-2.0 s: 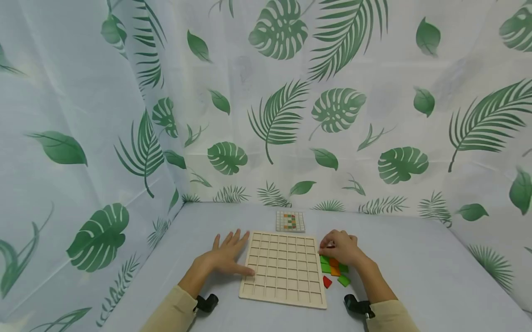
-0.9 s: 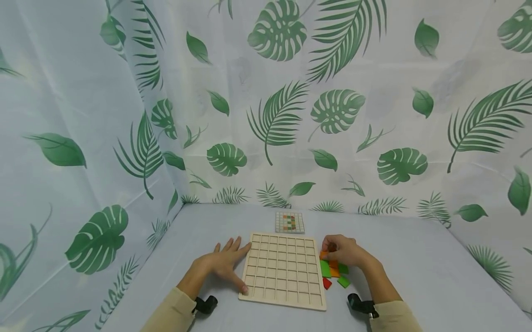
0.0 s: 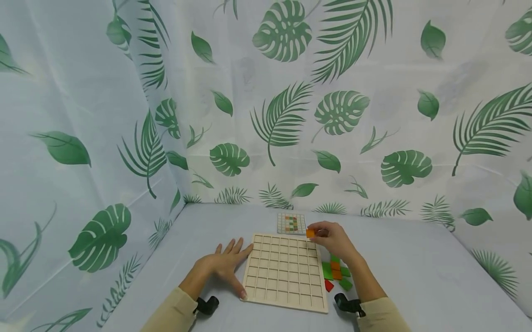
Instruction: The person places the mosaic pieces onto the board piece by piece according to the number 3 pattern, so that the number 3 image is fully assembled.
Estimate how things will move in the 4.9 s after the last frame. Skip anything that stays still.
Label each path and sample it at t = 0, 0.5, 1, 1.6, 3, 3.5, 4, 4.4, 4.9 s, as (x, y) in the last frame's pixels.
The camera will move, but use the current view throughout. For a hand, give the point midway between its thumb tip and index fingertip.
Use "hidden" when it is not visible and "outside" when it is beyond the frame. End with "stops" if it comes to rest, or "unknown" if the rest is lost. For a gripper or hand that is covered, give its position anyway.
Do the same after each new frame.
orange square tile: (310, 233) (294, 232) (281, 237) (281, 241) (275, 248) stops
right hand: (317, 233) (301, 232) (288, 237) (289, 241) (282, 248) (283, 247) (284, 245) (301, 231) (322, 227)

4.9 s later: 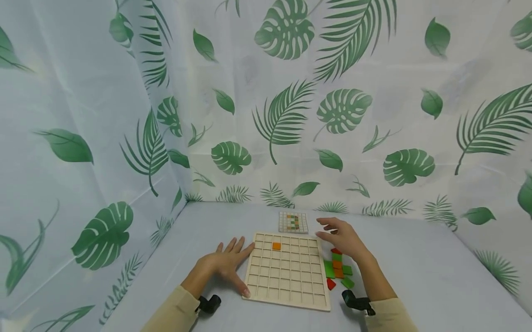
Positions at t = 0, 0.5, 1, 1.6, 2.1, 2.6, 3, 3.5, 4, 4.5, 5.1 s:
green square tile: (328, 265) (328, 265) (328, 265) (328, 265) (328, 264) (328, 264) (325, 255) (323, 239) (322, 237) (317, 232) (302, 233)
right hand: (324, 226) (329, 234) (331, 240) (334, 261) (336, 266) (336, 265) (333, 254) (330, 240) (329, 238) (324, 233) (309, 233)

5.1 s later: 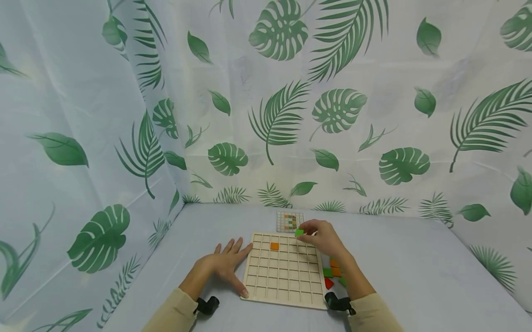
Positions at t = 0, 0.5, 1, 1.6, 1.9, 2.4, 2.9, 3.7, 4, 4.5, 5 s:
green square tile: (299, 232) (292, 232) (286, 237) (284, 243) stops
right hand: (307, 233) (299, 232) (294, 237) (292, 244) (291, 246) (291, 246) (291, 246) (296, 234) (305, 228) (320, 227) (328, 230)

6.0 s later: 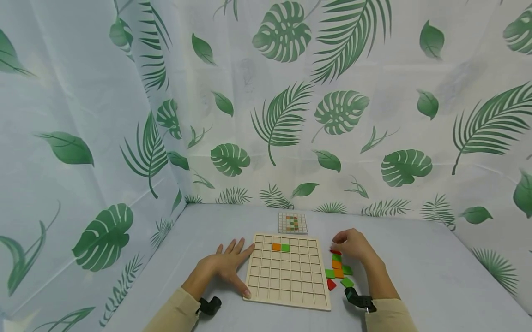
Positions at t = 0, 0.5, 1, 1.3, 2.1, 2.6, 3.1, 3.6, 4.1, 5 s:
red cut-corner tile: (336, 252) (336, 252) (336, 251) (335, 250) (325, 233) (321, 236) (312, 232) (301, 235) (296, 244) (296, 249)
right hand: (340, 244) (342, 250) (342, 251) (342, 250) (334, 231) (327, 229) (318, 229) (309, 232) (304, 241) (302, 245)

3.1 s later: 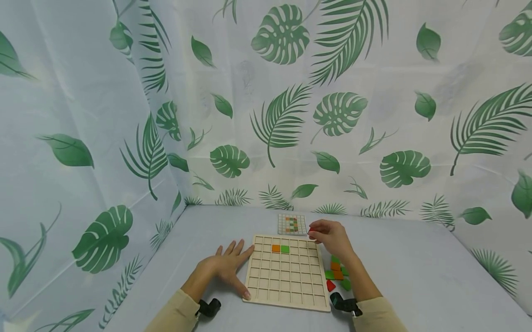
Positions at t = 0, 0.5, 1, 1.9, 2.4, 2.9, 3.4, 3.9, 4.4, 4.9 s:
red cut-corner tile: (312, 233) (301, 236) (296, 245) (295, 250) stops
right hand: (318, 230) (309, 233) (303, 242) (302, 246) (302, 247) (302, 249) (301, 250) (303, 241) (314, 235) (326, 236)

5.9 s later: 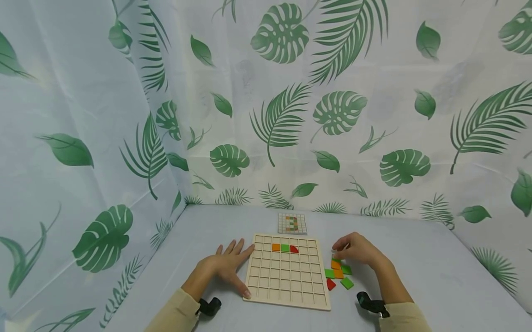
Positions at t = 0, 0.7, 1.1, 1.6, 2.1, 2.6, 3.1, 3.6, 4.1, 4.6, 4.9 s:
green square tile: (336, 258) (335, 258) (335, 256) (333, 239) (328, 238) (316, 235) (301, 236) (294, 240) (293, 249) (294, 255) (294, 256)
right hand: (341, 253) (342, 257) (342, 254) (338, 237) (333, 237) (323, 235) (308, 237) (301, 240) (301, 249) (301, 254) (301, 256)

